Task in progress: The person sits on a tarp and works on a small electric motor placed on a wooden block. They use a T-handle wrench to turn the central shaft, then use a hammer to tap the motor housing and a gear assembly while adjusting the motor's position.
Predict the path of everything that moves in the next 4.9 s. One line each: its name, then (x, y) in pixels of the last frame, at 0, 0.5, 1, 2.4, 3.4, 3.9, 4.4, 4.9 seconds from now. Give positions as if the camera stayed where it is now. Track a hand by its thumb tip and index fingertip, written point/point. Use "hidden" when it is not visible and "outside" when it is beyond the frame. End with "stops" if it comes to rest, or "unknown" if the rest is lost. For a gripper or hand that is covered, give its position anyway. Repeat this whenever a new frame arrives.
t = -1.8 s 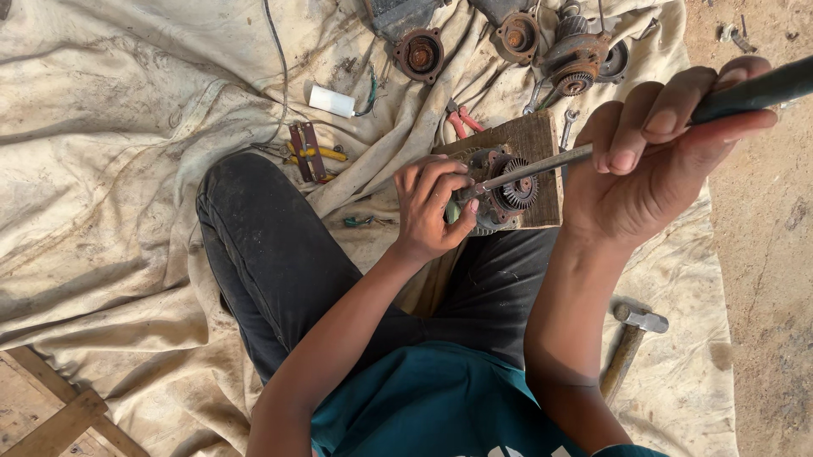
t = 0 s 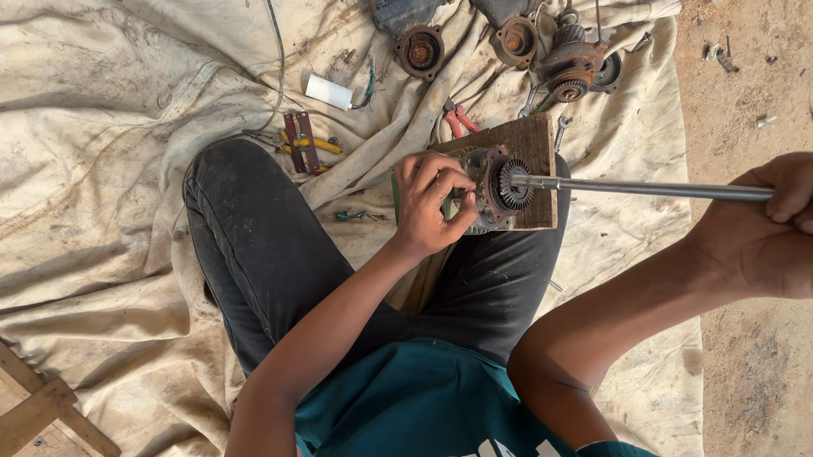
T-handle socket wrench: hidden (681, 237) (708, 245) (719, 245) (706, 243) (701, 243) stops
left hand: (471, 197)/(467, 189) (456, 197)/(455, 189) (453, 198)/(449, 190) stops

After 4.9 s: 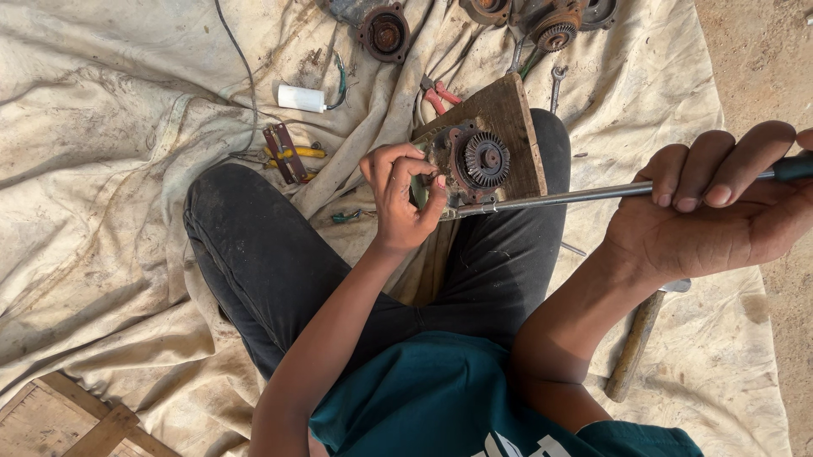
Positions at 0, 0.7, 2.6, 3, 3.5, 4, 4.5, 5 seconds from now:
green electric motor with gear, bolted to a wooden board: (467, 163) (468, 163) (457, 168) (461, 165) (461, 161) (472, 149) (480, 162) (464, 182)
T-handle socket wrench: (628, 190) (625, 190) (719, 285) (599, 269) stops
left hand: (443, 178)/(431, 172) (441, 180)/(429, 173) (404, 166)/(405, 144) (405, 162)/(385, 133) (375, 133)/(399, 137) (396, 128)/(437, 137) (414, 146)/(442, 145) (379, 174)/(404, 162)
right hand: outside/(767, 165) outside/(766, 162) outside/(799, 272) (618, 220)/(663, 212) (544, 134)/(559, 111) (549, 111)/(571, 96) (553, 106)/(551, 124) (553, 126)/(535, 132)

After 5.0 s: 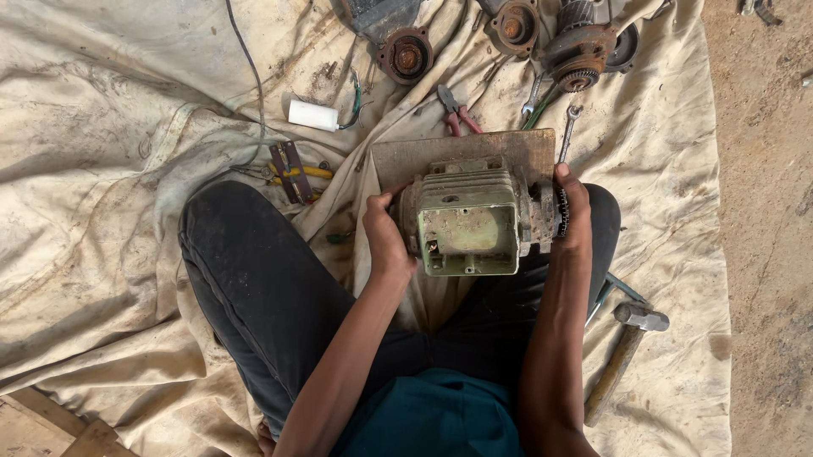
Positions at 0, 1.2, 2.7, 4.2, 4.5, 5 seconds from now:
green electric motor with gear, bolted to a wooden board: (470, 213) (432, 224) (398, 244) (399, 166) stops
hammer with wooden handle: (622, 353) (622, 353) (622, 353) (627, 339) (636, 337) (692, 126)
left hand: (385, 197)/(411, 186) (351, 204)/(372, 192) (352, 250)/(317, 245) (400, 123)/(373, 105) (400, 120)/(374, 117) (385, 111)/(368, 122)
right hand: (565, 169)/(544, 168) (507, 185)/(488, 185) (479, 202)/(466, 216) (607, 331)/(635, 350) (631, 331)/(626, 355) (641, 159)/(658, 139)

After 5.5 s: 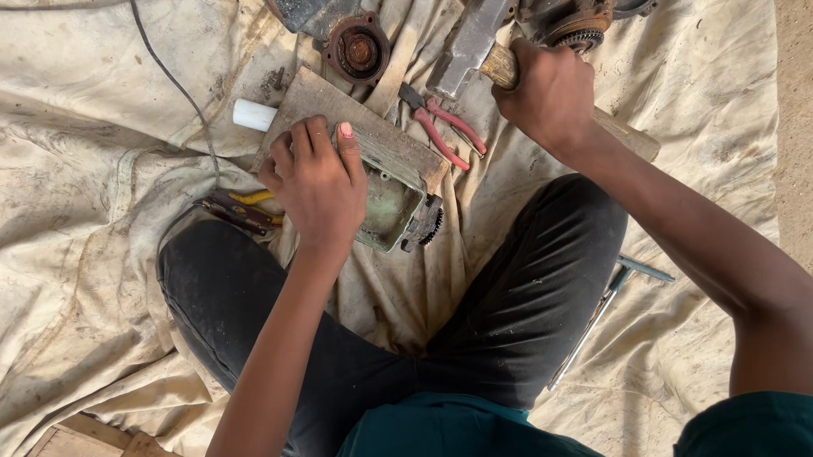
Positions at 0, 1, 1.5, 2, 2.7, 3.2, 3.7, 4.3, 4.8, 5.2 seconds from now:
hammer with wooden handle: (527, 79) (606, 86) (614, 97) (617, 160) (648, 143) (601, 161) (550, 293) (512, 254) (503, 270) (602, 133)
left hand: (344, 130)/(321, 127) (346, 129)/(326, 126) (355, 136)/(333, 127) (362, 130)/(337, 125) (359, 132)/(336, 129) (369, 133)/(346, 124) (367, 135)/(347, 128) (355, 146)/(338, 134) (363, 147)/(344, 134) (365, 141)/(345, 132)
right hand: (500, 96)/(509, 84) (584, 87)/(589, 93) (580, 118)/(595, 102) (583, 176)/(596, 147) (590, 145)/(602, 124) (566, 162)/(584, 142) (506, 274)/(512, 271) (476, 226)/(475, 227) (457, 259)/(460, 255) (560, 108)/(577, 80)

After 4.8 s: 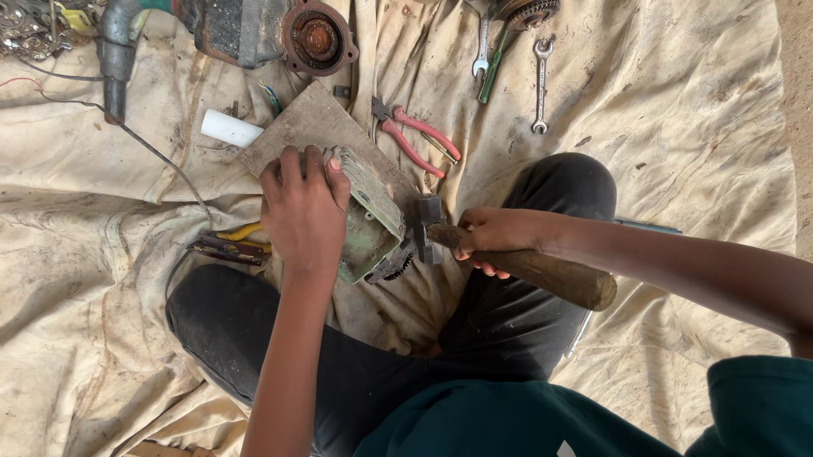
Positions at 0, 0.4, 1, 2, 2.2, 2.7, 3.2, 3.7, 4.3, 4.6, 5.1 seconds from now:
green electric motor with gear, bolted to a wooden board: (346, 206) (347, 204) (347, 192) (427, 132) (447, 77) (441, 87) (452, 94) (461, 90) (456, 93) (456, 91) (455, 99)
hammer with wooden handle: (498, 254) (568, 110) (509, 301) (523, 341) (551, 340) (770, 185) (733, 174) (696, 264) (681, 257) outside outside
left hand: (331, 165)/(310, 154) (332, 158)/(311, 151) (334, 138)/(311, 124) (519, 88)/(474, 78) (539, 30)/(511, 5) outside outside/(369, 24) outside/(389, 15) (381, 3)/(383, 27) outside/(382, 17) outside/(388, 20)
right hand: (448, 255)/(452, 248) (519, 92)/(536, 54) (489, 315)/(481, 264) (528, 389)/(520, 315) (548, 388)/(555, 320) (720, 269)/(744, 154) (690, 201)/(724, 196) (640, 256)/(677, 270) (645, 280)/(665, 277) (728, 169)/(744, 152) outside

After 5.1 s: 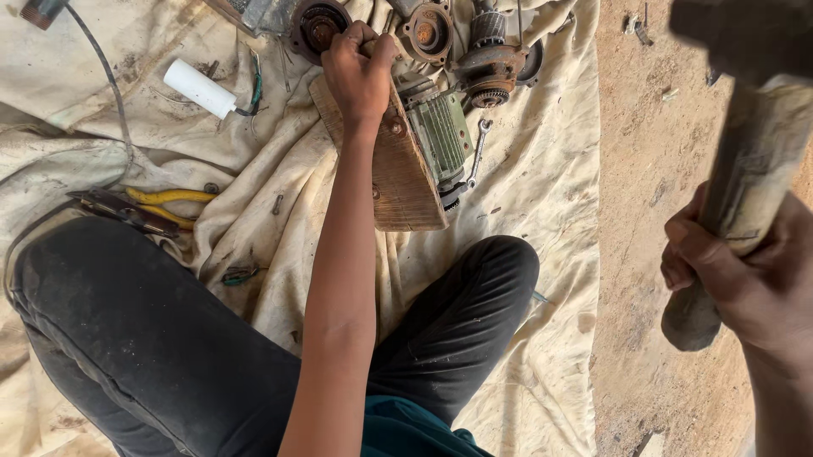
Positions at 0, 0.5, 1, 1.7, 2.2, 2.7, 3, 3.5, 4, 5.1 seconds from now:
green electric motor with gear, bolted to a wooden board: (417, 140) (417, 139) (421, 143) (418, 149) (421, 151) (416, 149) (417, 152) (366, 161) (362, 169) (370, 165)
hammer with wooden handle: (747, 171) (615, 291) (531, 302) (544, 287) (495, 297) (767, 197) (489, 311) (511, 301) (435, 293) (478, 303)
left hand: (384, 39)/(381, 59) (389, 40)/(382, 57) (396, 45)/(387, 66) (397, 44)/(391, 62) (397, 40)/(392, 54) (395, 47)/(388, 63) (395, 54)/(390, 70) (249, 124)/(241, 139) (227, 135)/(234, 153) (253, 117)/(242, 145)
right hand: (656, 235)/(665, 243) (604, 320)/(612, 319) (519, 321)/(523, 313) (542, 316)/(549, 316) (487, 317)/(491, 308) (651, 219)/(665, 222) (471, 307)/(476, 313) (487, 339)/(491, 328) (409, 325)/(418, 301) (457, 361)/(458, 332)

